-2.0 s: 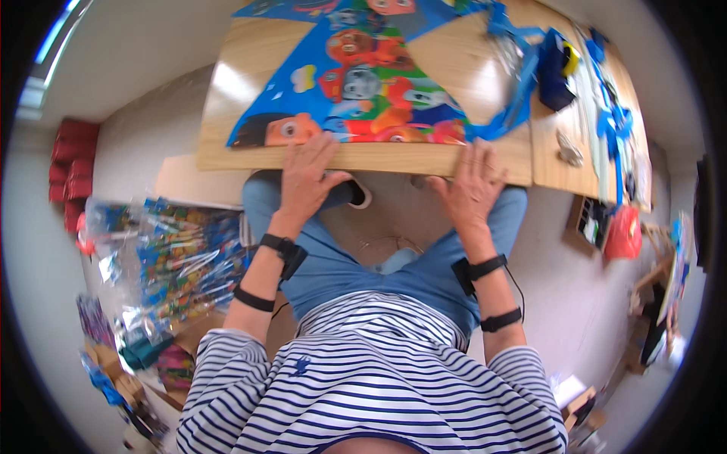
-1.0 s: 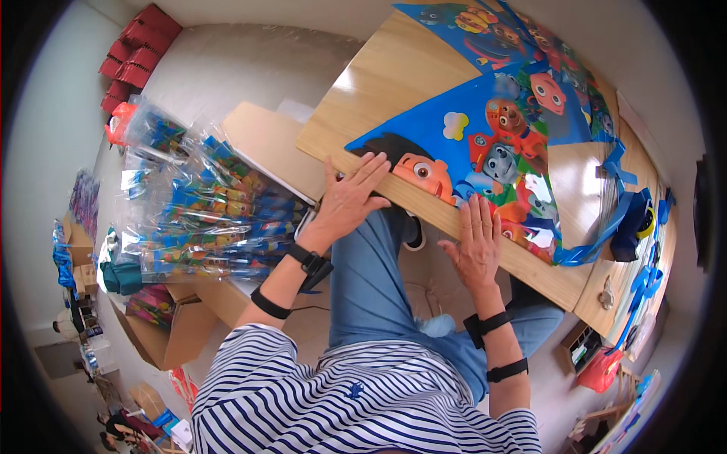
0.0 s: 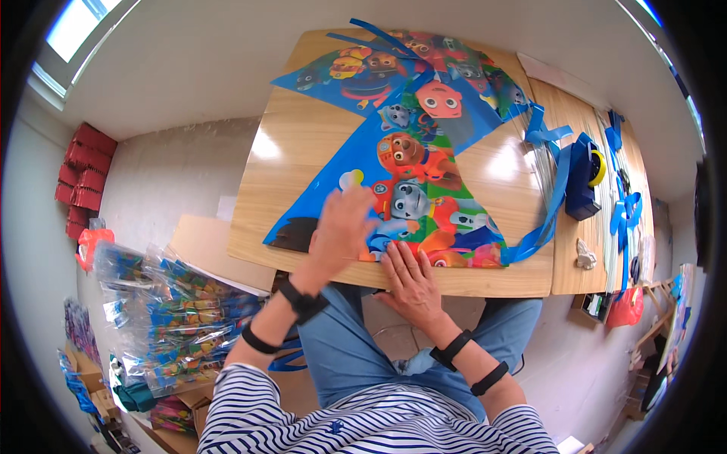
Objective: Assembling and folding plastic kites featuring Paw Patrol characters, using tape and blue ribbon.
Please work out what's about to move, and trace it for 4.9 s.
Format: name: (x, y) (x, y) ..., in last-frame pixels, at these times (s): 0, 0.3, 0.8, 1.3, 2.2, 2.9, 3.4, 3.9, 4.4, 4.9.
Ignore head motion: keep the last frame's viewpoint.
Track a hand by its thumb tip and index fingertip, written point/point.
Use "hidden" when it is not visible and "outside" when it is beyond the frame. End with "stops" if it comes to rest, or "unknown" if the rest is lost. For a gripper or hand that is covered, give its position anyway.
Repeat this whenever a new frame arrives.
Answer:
left hand: (369, 220)/(367, 197) (340, 210)/(329, 187) (338, 168)/(324, 164) (329, 166)/(326, 162) (330, 164)/(323, 163) (345, 200)/(337, 176) unknown

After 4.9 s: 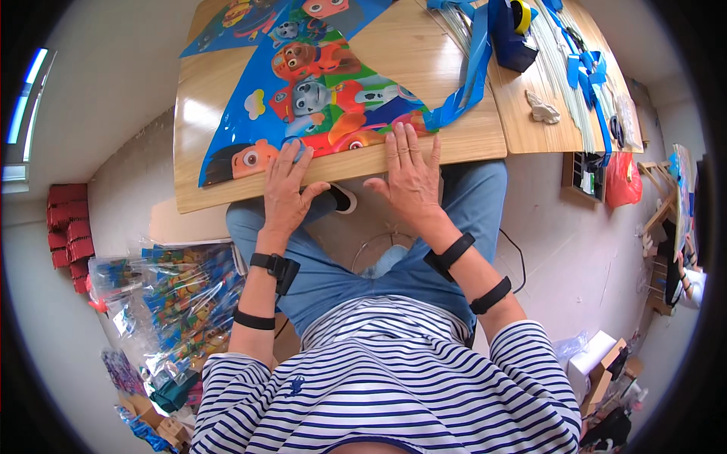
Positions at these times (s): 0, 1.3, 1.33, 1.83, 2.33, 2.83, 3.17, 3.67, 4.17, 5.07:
blue ribbon kite tail: (476, 62) (476, 62) (476, 62) (476, 62) (495, 83) (563, 93) (578, 94) (311, 68) (290, 141) (290, 141)
left hand: (328, 186)/(310, 147) (352, 180)/(332, 146) stops
right hand: (366, 185)/(391, 134) (340, 186)/(347, 142) (339, 186)/(347, 142) (447, 140)/(475, 123) (494, 73)/(494, 75) (587, 80)/(581, 74) (619, 79)/(614, 71) (254, 115)/(248, 110) (320, 139)/(322, 107) unknown

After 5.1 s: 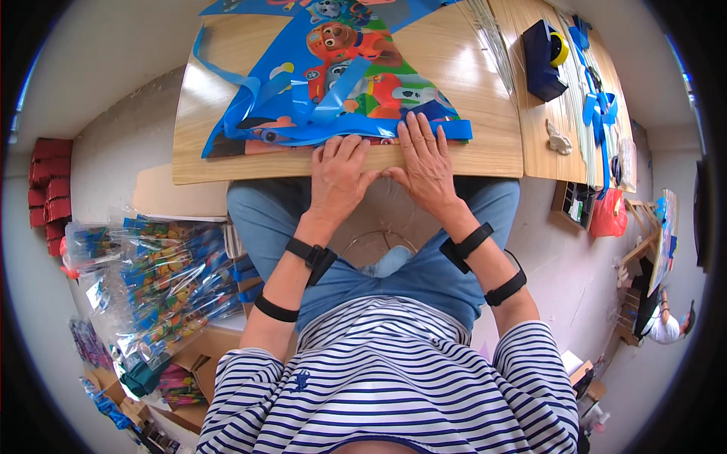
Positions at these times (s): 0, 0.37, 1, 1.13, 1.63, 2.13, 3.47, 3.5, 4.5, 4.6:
blue ribbon kite tail: (312, 125) (312, 125) (293, 118) (295, 117) (296, 116) (294, 116) (291, 114) stops
left hand: (375, 173)/(366, 144) (373, 173)/(366, 142) (338, 128)/(339, 114) (355, 119)/(351, 109) (360, 129)/(342, 125) (352, 134)/(340, 125) (330, 149)/(323, 132) stops

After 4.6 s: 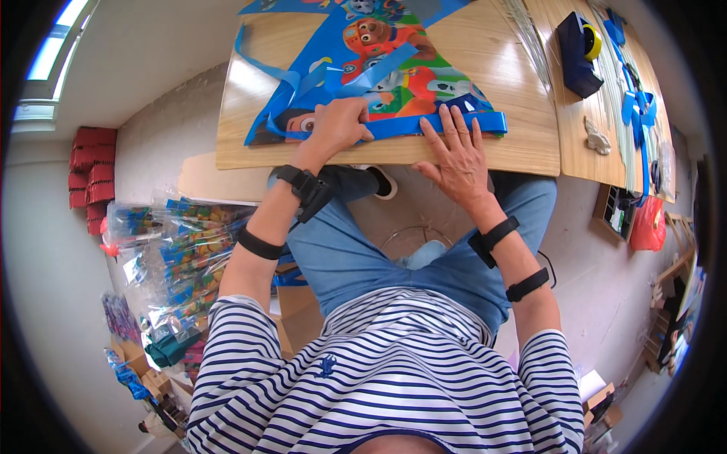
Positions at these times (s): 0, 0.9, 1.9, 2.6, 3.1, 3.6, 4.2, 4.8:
blue ribbon kite tail: (329, 108) (352, 124) (354, 125) (349, 123) (299, 122) (318, 136) (323, 131) (323, 131)
left hand: (367, 138)/(359, 124) (363, 130)/(356, 120) (359, 129)/(351, 121) (348, 125)/(343, 122) (236, 131)/(233, 127) (220, 148)/(214, 145) (343, 164)/(323, 138) (349, 159)/(322, 133)

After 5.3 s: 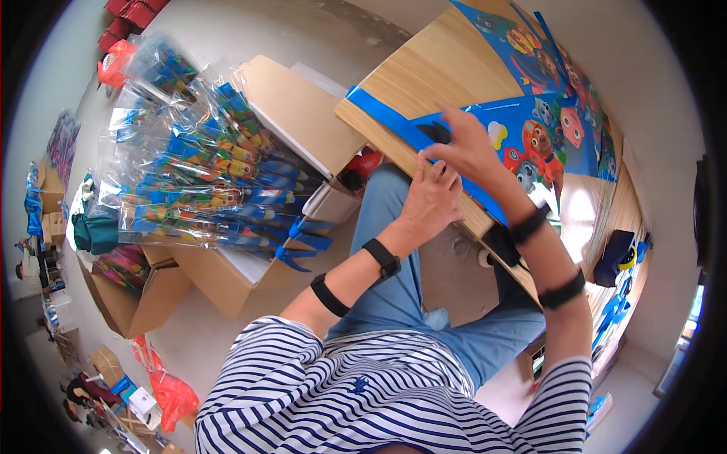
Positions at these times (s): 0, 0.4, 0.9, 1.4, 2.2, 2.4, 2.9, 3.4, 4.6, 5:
blue ribbon kite tail: (415, 136) (403, 128) (435, 118) (487, 169) (491, 197) (495, 195) (482, 195) (492, 204) (501, 221) (500, 222)
left hand: (457, 214)/(458, 180) (465, 201)/(466, 169) (455, 210)/(453, 178) (449, 207)/(447, 171) (445, 205)/(443, 172) (448, 205)/(447, 173) (451, 209)/(451, 174) (448, 210)/(448, 177) (433, 198)/(445, 177) (440, 166)/(444, 158)
right hand: (429, 150)/(438, 116) (393, 133)/(397, 112) (444, 96)/(434, 90) (549, 167)/(536, 134) (557, 210)/(560, 208) (540, 187)/(546, 178) (450, 155)/(454, 148) (472, 180)/(479, 179) (475, 191)/(471, 186) (475, 191)/(471, 186)

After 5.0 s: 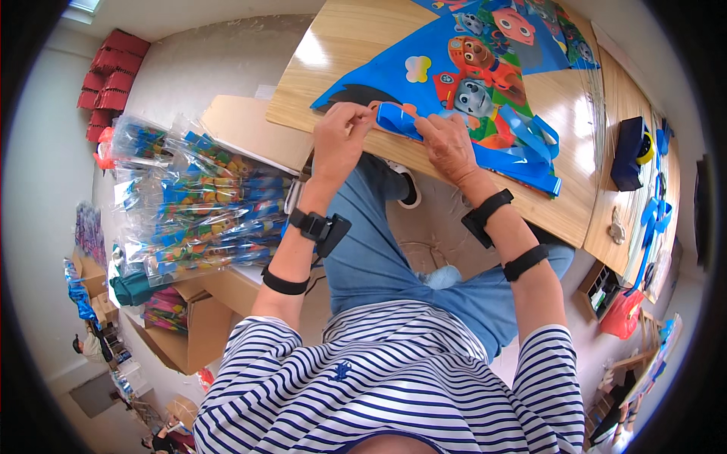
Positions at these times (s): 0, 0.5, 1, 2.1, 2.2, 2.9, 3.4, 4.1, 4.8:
blue ribbon kite tail: (477, 155) (480, 156) (490, 154) (497, 152) (498, 153) (500, 154) (506, 160) (499, 159) (479, 151)
left hand: (369, 123)/(369, 114) (403, 115)/(395, 112) (405, 121)/(392, 112) (395, 120)/(381, 111) (394, 120)/(381, 111) (393, 119)/(379, 111) (417, 126)/(390, 113) (425, 129)/(395, 109) (424, 127)/(398, 111)
right hand: (428, 133)/(420, 130) (428, 134)/(419, 129) (424, 130)/(426, 122) (568, 180)/(571, 181) (569, 182)/(572, 183) (583, 192)/(585, 188) (590, 191)/(593, 190) (571, 157)/(572, 164) (444, 110)/(451, 134)

